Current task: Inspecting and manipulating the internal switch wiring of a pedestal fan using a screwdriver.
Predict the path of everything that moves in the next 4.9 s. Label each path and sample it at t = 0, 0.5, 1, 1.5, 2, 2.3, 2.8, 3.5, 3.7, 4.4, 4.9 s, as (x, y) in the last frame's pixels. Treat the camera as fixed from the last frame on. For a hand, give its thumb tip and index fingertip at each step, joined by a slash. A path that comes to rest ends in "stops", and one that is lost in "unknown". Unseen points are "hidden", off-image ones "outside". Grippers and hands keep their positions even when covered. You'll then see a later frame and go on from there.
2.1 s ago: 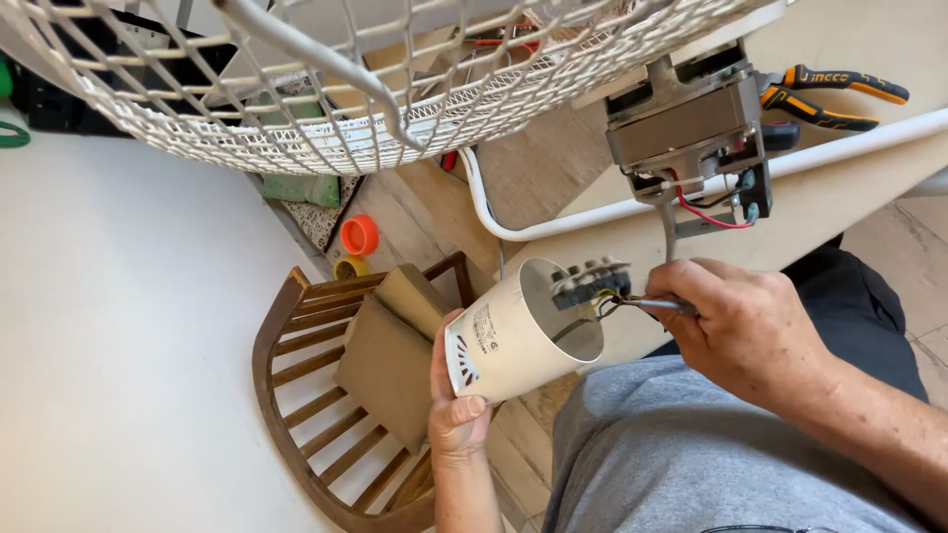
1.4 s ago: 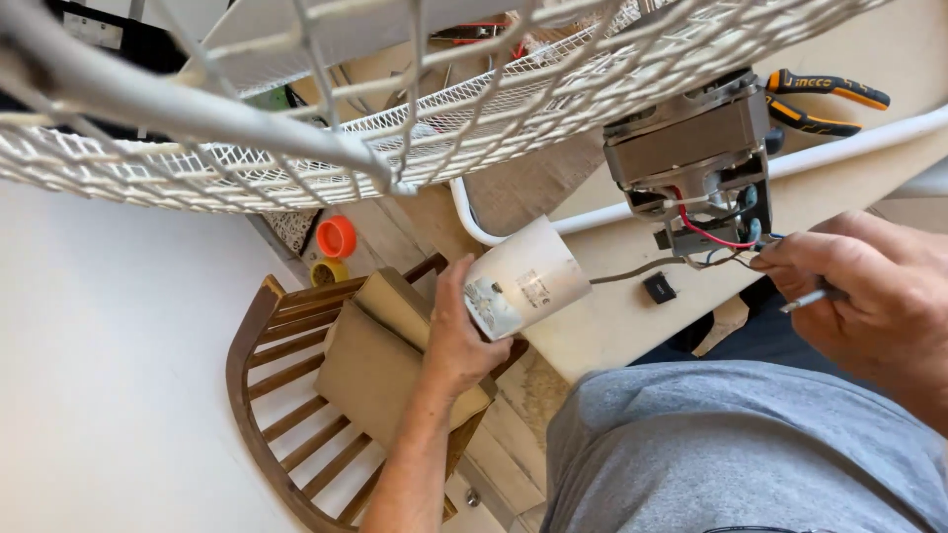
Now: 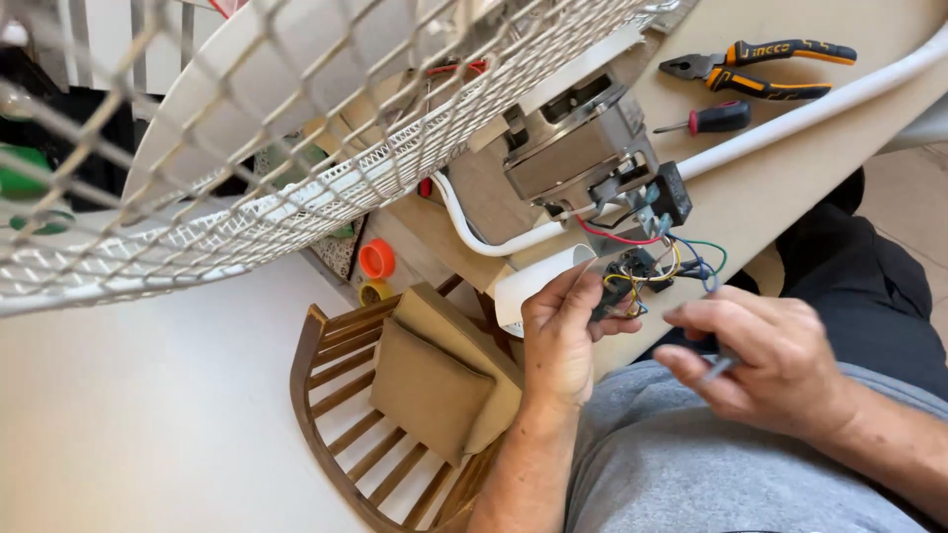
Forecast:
push-button switch block with wires: (615, 290) (595, 290) (583, 282) (598, 298) (617, 325) (620, 330) (603, 331) (620, 339) (634, 339) (632, 347) (642, 338)
slim gray screwdriver: (720, 366) (697, 351) (715, 342) (729, 324) (738, 319) (740, 315) (740, 281) (719, 314) (726, 325) (725, 347) (727, 353)
left hand: (597, 276)/(610, 267) (574, 287)/(575, 271) (569, 287)/(558, 267) (592, 314)/(583, 302) (624, 331)/(599, 273) (630, 338)/(601, 291) (640, 352)/(590, 297) (668, 353)/(604, 315) (665, 346)/(613, 325) (651, 351)/(621, 365) (664, 378)/(604, 344)
right hand: (662, 355)/(673, 319) (654, 336)/(657, 316) (660, 335)/(661, 317) (666, 330)/(667, 319) (673, 333)/(675, 319) (677, 334)/(679, 322) (686, 298)/(688, 298) (669, 344)/(664, 313) (661, 346)/(656, 327) (656, 370)/(659, 359) (663, 364)/(663, 360)

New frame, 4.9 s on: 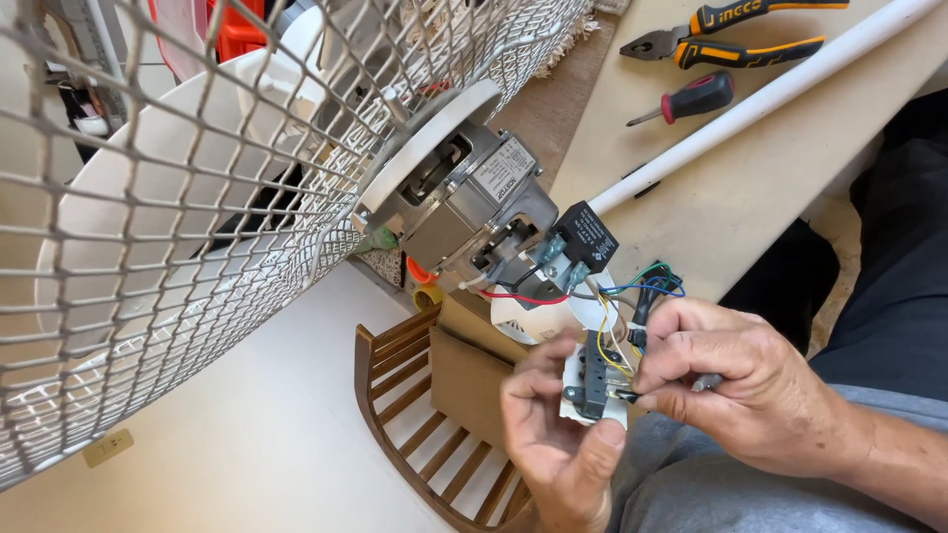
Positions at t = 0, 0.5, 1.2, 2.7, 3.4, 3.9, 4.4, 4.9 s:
push-button switch block with wires: (594, 381) (587, 393) (573, 408) (576, 413) (578, 403) (563, 391) (563, 391) (573, 396)
slim gray screwdriver: (707, 382) (706, 376) (689, 439) (658, 365) (637, 329) (671, 354) (648, 357) (626, 380)
left hand: (612, 430)/(561, 387) (635, 425)/(553, 339) (626, 422)/(530, 364) (631, 432)/(534, 365) (632, 430)/(542, 361) (612, 422)/(526, 345) (612, 417)/(528, 345) (621, 424)/(541, 345)
right hand: (636, 399)/(635, 393) (638, 392)/(640, 394) (625, 411)/(621, 383) (614, 385)/(654, 404) (614, 381)/(628, 386) (618, 407)/(628, 393) (605, 405)/(621, 402) (637, 419)/(656, 410)

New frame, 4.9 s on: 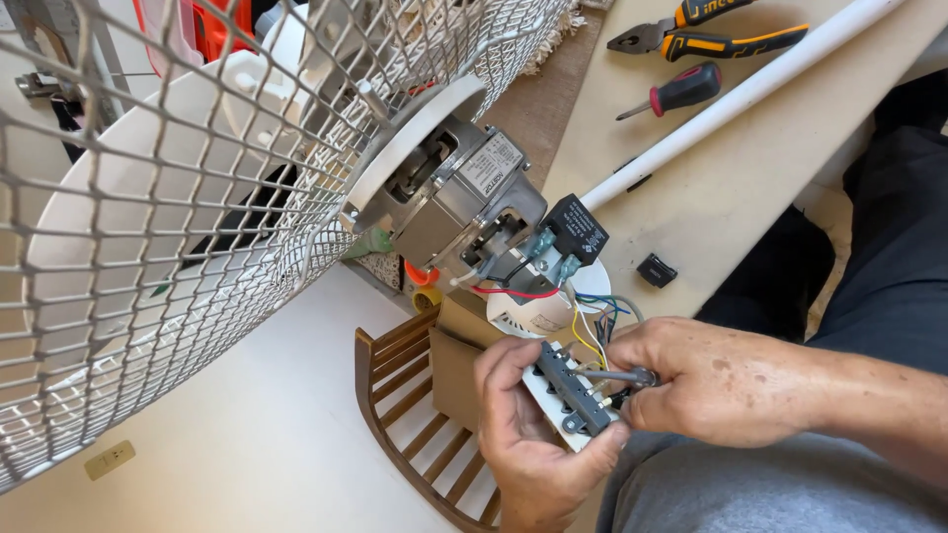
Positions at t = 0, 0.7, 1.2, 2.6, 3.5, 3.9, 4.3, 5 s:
push-button switch block with wires: (569, 394) (566, 382) (566, 383) (562, 396) (572, 414) (568, 411) (554, 407) (545, 396)
slim gray screwdriver: (622, 376) (653, 390) (647, 433) (658, 343) (615, 330) (613, 329) (625, 321) (630, 370)
left hand: (617, 421)/(536, 345) (608, 422)/(541, 339) (595, 423)/(544, 338) (603, 419)/(551, 377) (623, 431)/(565, 402) (617, 433)/(558, 398) (603, 429)/(547, 392) (584, 422)/(532, 379)
right hand: (634, 415)/(653, 406) (632, 361)/(633, 367) (619, 372)/(627, 375) (608, 368)/(625, 395) (612, 392)/(625, 402) (615, 386)/(624, 395) (611, 360)/(621, 372) (588, 405)/(595, 398)

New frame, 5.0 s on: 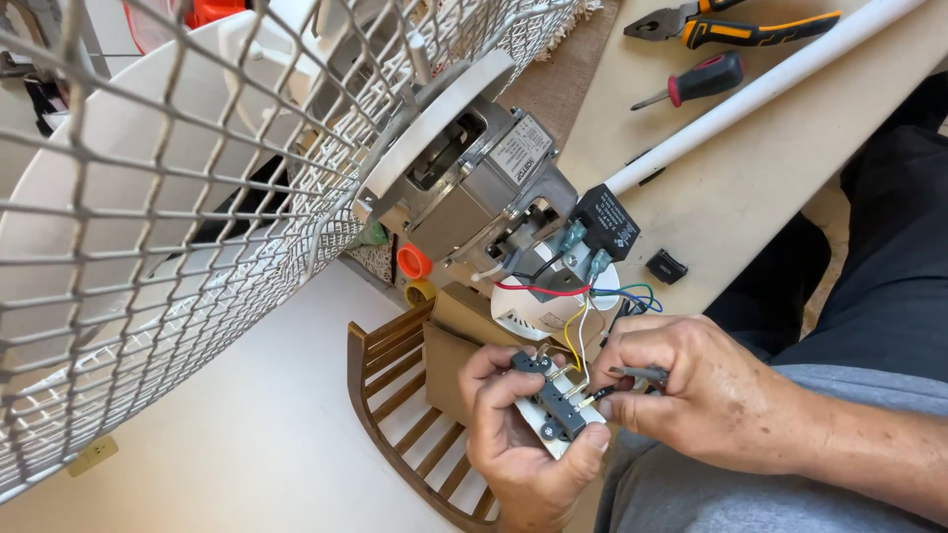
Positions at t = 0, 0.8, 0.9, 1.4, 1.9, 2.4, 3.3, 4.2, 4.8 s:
push-button switch block with wires: (557, 401) (559, 398) (562, 396) (575, 395) (577, 393) (569, 402) (560, 409) (567, 413) (573, 413)
slim gray screwdriver: (641, 373) (650, 389) (646, 394) (669, 415) (681, 451) (686, 423) (681, 367) (698, 424) (668, 449)
left hand: (599, 429)/(541, 383) (589, 429)/(544, 381) (588, 430)/(548, 377) (597, 432)/(561, 374) (598, 430)/(564, 373) (608, 427)/(553, 382) (600, 437)/(546, 393) (606, 440)/(553, 395) (614, 443)/(563, 399)
right hand: (597, 409)/(605, 402) (597, 412)/(604, 397) (623, 403)/(609, 395) (626, 384)/(622, 396) (636, 402)/(625, 385) (638, 395)/(619, 382) (630, 355)/(622, 364) (640, 416)/(611, 386) (627, 398)/(615, 408)

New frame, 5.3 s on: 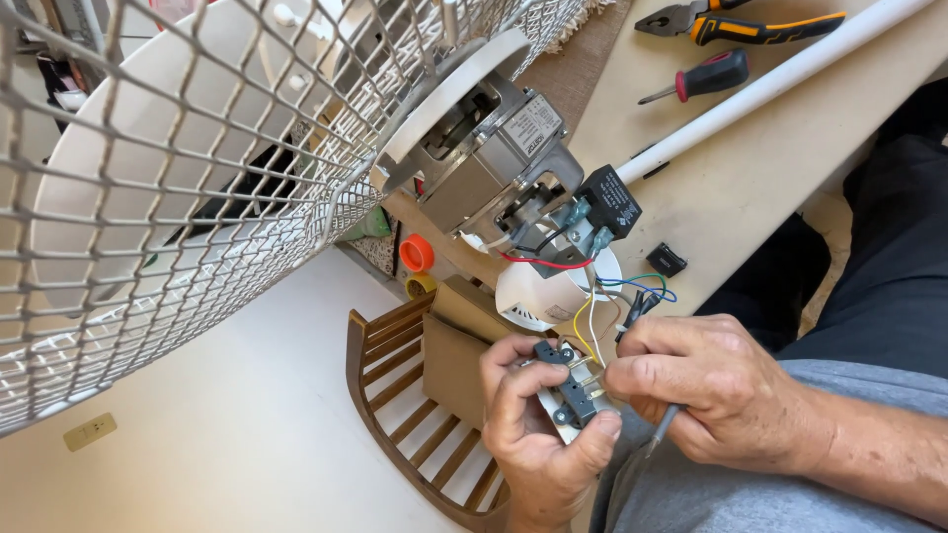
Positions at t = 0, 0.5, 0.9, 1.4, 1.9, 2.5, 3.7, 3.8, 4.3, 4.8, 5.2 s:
slim gray screwdriver: (662, 426) (663, 430) (672, 417) (668, 430) (686, 408) (680, 462) (674, 456) (673, 451) (680, 427) (685, 426) (686, 405)
left hand: (612, 413)/(565, 373) (614, 423)/(572, 376) (630, 421)/(575, 374) (618, 417)/(567, 368) (612, 414)/(572, 379) (629, 422)/(579, 386) (614, 428)/(568, 392) (616, 428)/(570, 390) (604, 437)/(562, 393) (625, 422)/(528, 344) (622, 422)/(520, 357)
right hand: (644, 371)/(617, 391) (662, 370)/(616, 389) (622, 383)/(630, 378) (637, 362)/(616, 377) (620, 394)/(615, 363) (621, 406)/(610, 397) (635, 393)/(616, 388) (632, 387)/(618, 389) (621, 392)/(615, 378) (637, 387)/(628, 381) (629, 389)/(622, 380)

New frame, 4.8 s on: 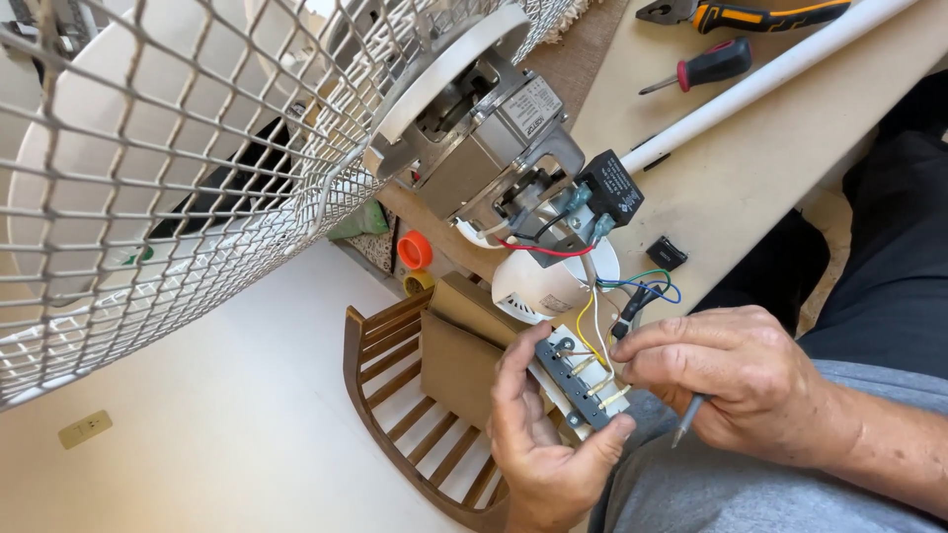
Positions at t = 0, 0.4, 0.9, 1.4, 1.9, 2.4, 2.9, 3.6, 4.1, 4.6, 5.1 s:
push-button switch block with wires: (578, 381) (574, 380) (576, 378) (573, 379) (572, 381) (576, 379) (578, 375) (586, 386) (590, 390) (600, 393) (586, 387)
slim gray screwdriver: (687, 419) (689, 398) (686, 397) (684, 390) (682, 391) (689, 382) (676, 385) (655, 396) (652, 413) (655, 443) (662, 451)
left hand: (626, 416)/(528, 337) (623, 416)/(519, 350) (624, 407)/(530, 346) (621, 407)/(523, 351) (611, 401)/(535, 342) (624, 404)/(536, 332) (620, 399)/(547, 326) (570, 401)/(591, 344) (594, 412)/(595, 359) (583, 384)/(598, 357) (590, 405)/(584, 355)
right hand: (639, 380)/(630, 374) (631, 382)/(623, 373) (628, 384)/(622, 378) (625, 379)/(622, 375) (615, 394)/(615, 380) (613, 396)/(613, 384) (613, 383)/(619, 380) (596, 366)/(598, 363) (596, 382)/(603, 381) (624, 370)/(616, 392) (616, 380)/(620, 393)

